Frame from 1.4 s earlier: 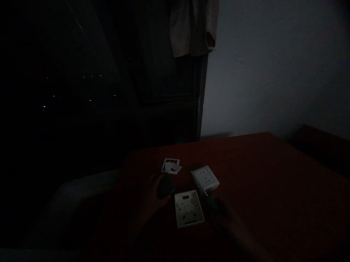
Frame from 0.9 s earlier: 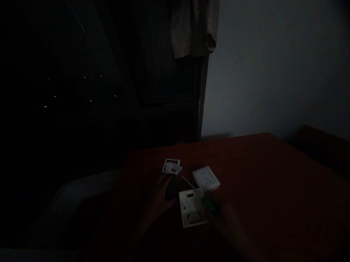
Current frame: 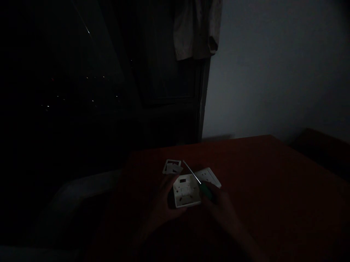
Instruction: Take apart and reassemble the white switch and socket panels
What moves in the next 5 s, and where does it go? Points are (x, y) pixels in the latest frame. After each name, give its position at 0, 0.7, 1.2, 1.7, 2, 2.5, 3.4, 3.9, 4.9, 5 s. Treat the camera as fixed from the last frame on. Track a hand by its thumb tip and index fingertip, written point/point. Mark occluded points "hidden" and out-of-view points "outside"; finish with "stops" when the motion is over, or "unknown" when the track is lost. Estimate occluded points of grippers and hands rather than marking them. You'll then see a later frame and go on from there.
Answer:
green-handled screwdriver: (201, 185) (202, 195) (204, 194) (202, 200) (201, 206) (202, 203) (201, 197) stops
white mounting box: (187, 191) (136, 165) stops
dark grey switch base: (177, 194) (177, 194) (179, 189) (181, 194) (184, 199) (187, 205) (184, 201) (184, 201) (186, 199) (186, 202)
left hand: (180, 205)/(179, 175) (140, 170)/(132, 160) (177, 197)/(176, 177) (180, 205)/(180, 182) (180, 210)/(182, 187) (185, 218)/(184, 188) (173, 204)/(173, 187) (168, 199)/(170, 186) (186, 208)/(187, 181) (188, 219)/(189, 187)
right hand: (204, 196)/(198, 184) (206, 207)/(202, 197) (207, 203)/(202, 196) (206, 205)/(203, 207) (204, 209)/(204, 215) (203, 206)/(206, 218) (205, 204)/(202, 205) stops

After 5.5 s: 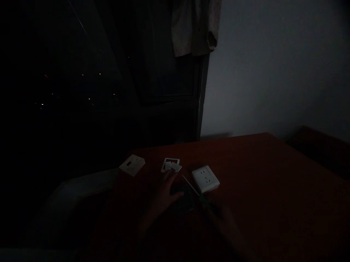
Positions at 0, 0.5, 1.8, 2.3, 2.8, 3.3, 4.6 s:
green-handled screwdriver: (200, 196) (201, 196) (194, 193) (194, 193) (200, 194) (199, 193) (194, 193)
white switch rocker: (168, 167) (169, 168) (187, 200) stops
white switch rocker: (176, 167) (176, 167) (176, 167) (176, 167) (177, 166) (178, 177) (180, 204)
left hand: (180, 192)/(180, 173) (173, 175)/(174, 162) (184, 198)/(187, 188) (185, 198)/(188, 188) (182, 169)/(178, 161) (179, 185)/(182, 167) (177, 202)/(178, 190)
right hand: (204, 204)/(199, 203) (204, 203)/(200, 201) (192, 199)/(190, 199) (194, 200)/(191, 198) (197, 200)/(195, 204) (196, 199)/(194, 201) (191, 200)/(191, 202)

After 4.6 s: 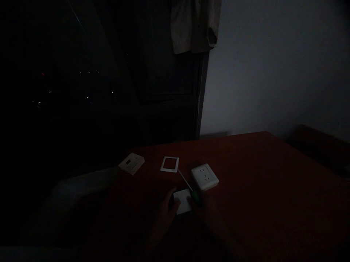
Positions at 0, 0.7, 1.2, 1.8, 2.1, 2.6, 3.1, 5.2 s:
green-handled screwdriver: (192, 191) (198, 191) (198, 191) (199, 191) (202, 191) (198, 193) (197, 193) (207, 197)
white switch frame: (170, 164) (170, 164) (171, 167) (176, 177) (185, 199) stops
left hand: (176, 200)/(177, 189) (172, 177)/(168, 162) (171, 175)/(173, 159) (176, 186)/(177, 165) (182, 214)/(185, 185) (184, 218)/(183, 188) (187, 223)/(183, 190) (183, 214)/(183, 185)
right hand: (190, 198)/(190, 200) (195, 196)/(193, 199) (196, 198)/(193, 201) (196, 198)/(193, 201) (198, 198)/(196, 202) (195, 199)/(194, 201) (196, 200)/(193, 200) (204, 207)/(202, 207)

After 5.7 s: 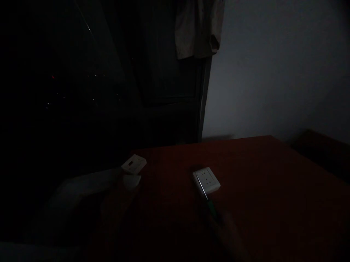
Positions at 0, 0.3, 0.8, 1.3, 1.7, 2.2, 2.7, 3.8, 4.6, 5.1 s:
green-handled screwdriver: (208, 202) (209, 200) (217, 196) (227, 197) (215, 204) (222, 227) (223, 228) (220, 225) (220, 220) (219, 217)
white switch rocker: (167, 196) (153, 192) (131, 185) stops
white switch rocker: (160, 198) (147, 193) (124, 185) stops
white switch frame: (164, 197) (150, 192) (127, 185) stops
white socket with back box: (207, 181) (207, 181) (207, 181) (203, 182) (186, 191) stops
white socket frame: (207, 180) (207, 180) (207, 180) (203, 181) (186, 190) (189, 191) (188, 192) (180, 185) (169, 173) (175, 173)
right hand: (207, 212)/(205, 207) (207, 211)/(204, 209) (211, 203)/(207, 207) (221, 205)/(219, 211) (215, 213)/(213, 205) (232, 245)/(224, 223) (231, 250)/(223, 223) (229, 236)/(222, 218) (226, 228)/(220, 209) (225, 226)/(219, 208)

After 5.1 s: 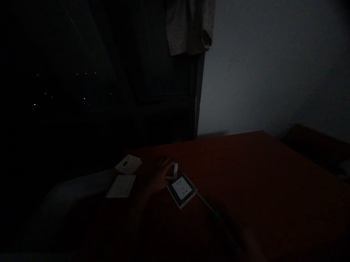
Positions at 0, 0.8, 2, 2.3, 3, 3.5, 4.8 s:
green-handled screwdriver: (214, 212) (216, 185) (204, 179) (199, 178) (203, 178) stops
white socket with back box: (182, 190) (191, 197) stops
left hand: (168, 178)/(177, 163) (193, 211)/(191, 183) (196, 215)/(192, 184) stops
right hand: (220, 220)/(214, 203) (230, 192)/(230, 180) (202, 168)/(211, 167) (201, 175)/(194, 166) (201, 165)/(202, 159) (202, 172)/(197, 158) (203, 171)/(197, 153)

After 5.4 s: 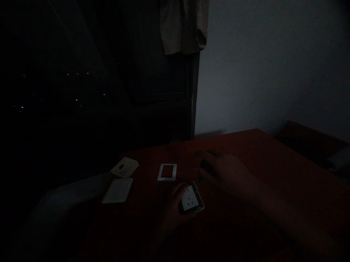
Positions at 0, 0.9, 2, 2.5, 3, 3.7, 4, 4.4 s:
right hand: (202, 168)/(197, 157) (205, 168)/(200, 157) (202, 168)/(199, 156) (205, 170)/(197, 157) (207, 179)/(194, 156) (206, 172)/(196, 157) (202, 169)/(199, 155) (202, 168)/(198, 154)

